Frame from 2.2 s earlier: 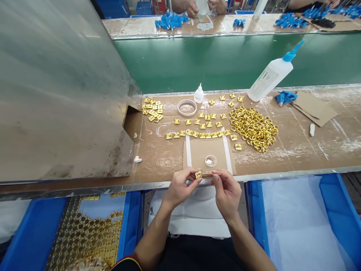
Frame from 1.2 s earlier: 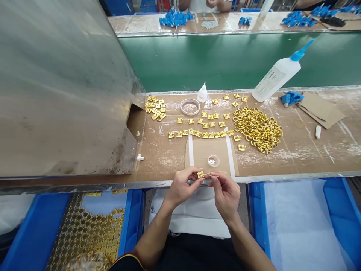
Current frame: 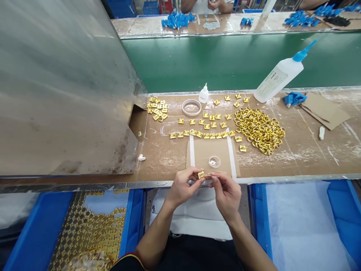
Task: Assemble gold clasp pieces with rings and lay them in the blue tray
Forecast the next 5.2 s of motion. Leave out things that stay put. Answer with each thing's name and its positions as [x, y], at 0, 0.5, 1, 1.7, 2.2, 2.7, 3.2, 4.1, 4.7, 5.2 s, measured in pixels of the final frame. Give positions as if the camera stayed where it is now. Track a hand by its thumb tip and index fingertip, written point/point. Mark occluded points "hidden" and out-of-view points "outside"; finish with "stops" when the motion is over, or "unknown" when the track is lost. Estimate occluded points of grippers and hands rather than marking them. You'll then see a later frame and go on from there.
square gold clasp piece: [201, 175] [201, 175] [201, 174] [198, 172] [194, 194] [163, 221] [120, 223] [100, 236] [144, 215] [188, 196]
gold ring: hidden hidden hidden hidden hidden hidden hidden hidden [171, 209] [203, 189]
thin wooden applicator stick: [209, 175] [210, 175] [209, 175] [219, 160] hidden hidden hidden hidden hidden hidden
left hand: [204, 179]/[204, 173] [203, 179]/[204, 173] [203, 179]/[204, 173] [199, 175]/[200, 168] [197, 201]/[196, 191] [166, 227]/[168, 209] [115, 231]/[124, 211] [93, 246]/[105, 224] [138, 225]/[148, 206] [189, 203]/[191, 189]
right hand: [214, 177]/[208, 176] [214, 177]/[209, 176] [212, 178]/[207, 177] [221, 163]/[218, 158] [199, 204]/[196, 204] [156, 226]/[170, 224] [114, 212]/[128, 215] unknown

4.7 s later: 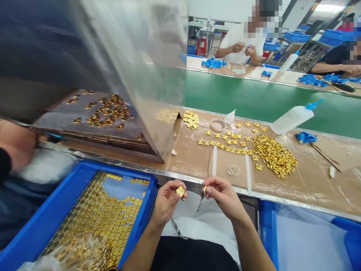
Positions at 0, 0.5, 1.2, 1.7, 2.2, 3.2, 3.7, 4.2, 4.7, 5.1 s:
square gold clasp piece: [180, 191] [217, 186] [216, 185] [217, 186] [218, 187] [207, 184] [203, 185] [203, 183] stops
gold ring: [204, 190] [228, 184] [226, 183] [224, 185] [220, 187] [209, 184] [206, 185] [206, 183] stops
left hand: [179, 195]/[182, 187] [219, 189]/[218, 183] [217, 188]/[218, 182] [218, 189]/[218, 183] [222, 191]/[220, 185] [205, 183]/[208, 180] [203, 181]/[207, 189] [204, 177]/[206, 186] [207, 177]/[208, 184] [207, 174]/[206, 183]
right hand: [203, 187]/[201, 186] [230, 183]/[227, 181] [226, 182]/[222, 186] [224, 187]/[223, 183] [220, 188]/[219, 188] [212, 185]/[207, 181] [209, 187]/[204, 180] [211, 186]/[207, 185] [210, 186]/[206, 185] [208, 184]/[206, 178]

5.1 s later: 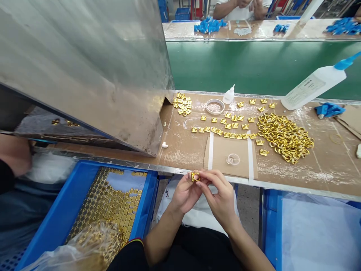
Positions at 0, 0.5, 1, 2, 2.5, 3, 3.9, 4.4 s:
square gold clasp piece: [193, 177] [196, 182] [196, 184] [193, 179] [195, 180] [193, 180] [196, 183] [191, 184]
gold ring: [197, 177] [200, 182] [200, 184] [197, 179] [199, 180] [196, 179] [199, 182] [195, 184]
left hand: [196, 170]/[197, 179] [199, 177]/[200, 182] [198, 179]/[201, 188] [195, 173]/[197, 183] [194, 173]/[200, 183] [194, 172]/[197, 182] [194, 180]/[197, 186] [190, 181]/[194, 189]
right hand: [199, 180]/[196, 175] [202, 183]/[198, 181] [204, 180]/[199, 184] [201, 182]/[196, 180] [201, 183]/[197, 184] [198, 183]/[195, 183] [199, 183]/[196, 179] [198, 186]/[195, 184]

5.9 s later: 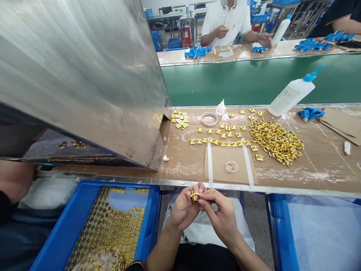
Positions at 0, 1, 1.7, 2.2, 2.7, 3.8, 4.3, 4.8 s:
gold ring: [196, 196] [197, 194] [193, 197] [194, 201] [196, 204] [196, 202] stops

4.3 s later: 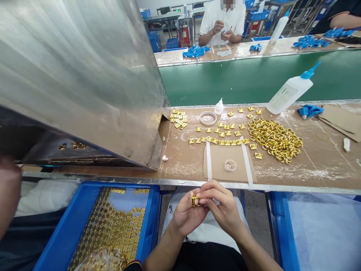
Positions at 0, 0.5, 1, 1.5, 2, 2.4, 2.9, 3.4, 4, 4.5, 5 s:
right hand: [201, 196]/[196, 201] [200, 199]/[198, 198] [199, 198]/[197, 203] [199, 198]/[199, 205] [201, 200]/[199, 202] [201, 199]/[197, 204] [201, 198]/[197, 203] [200, 202]/[197, 204] stops

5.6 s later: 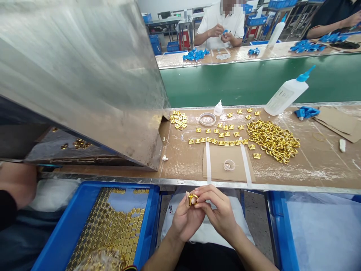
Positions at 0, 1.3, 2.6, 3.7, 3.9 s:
square gold clasp piece: [190, 199] [191, 204] [189, 197] [182, 195] [187, 195]
gold ring: [194, 199] [195, 204] [193, 197] [186, 191] [190, 192]
left hand: [193, 190]/[192, 196] [193, 196]/[195, 196] [193, 188]/[195, 189] [180, 190]/[185, 196] [182, 190]/[188, 197]
right hand: [197, 201]/[196, 205] [199, 200]/[194, 204] [196, 197]/[197, 205] [187, 201]/[194, 178] [187, 200]/[194, 178]

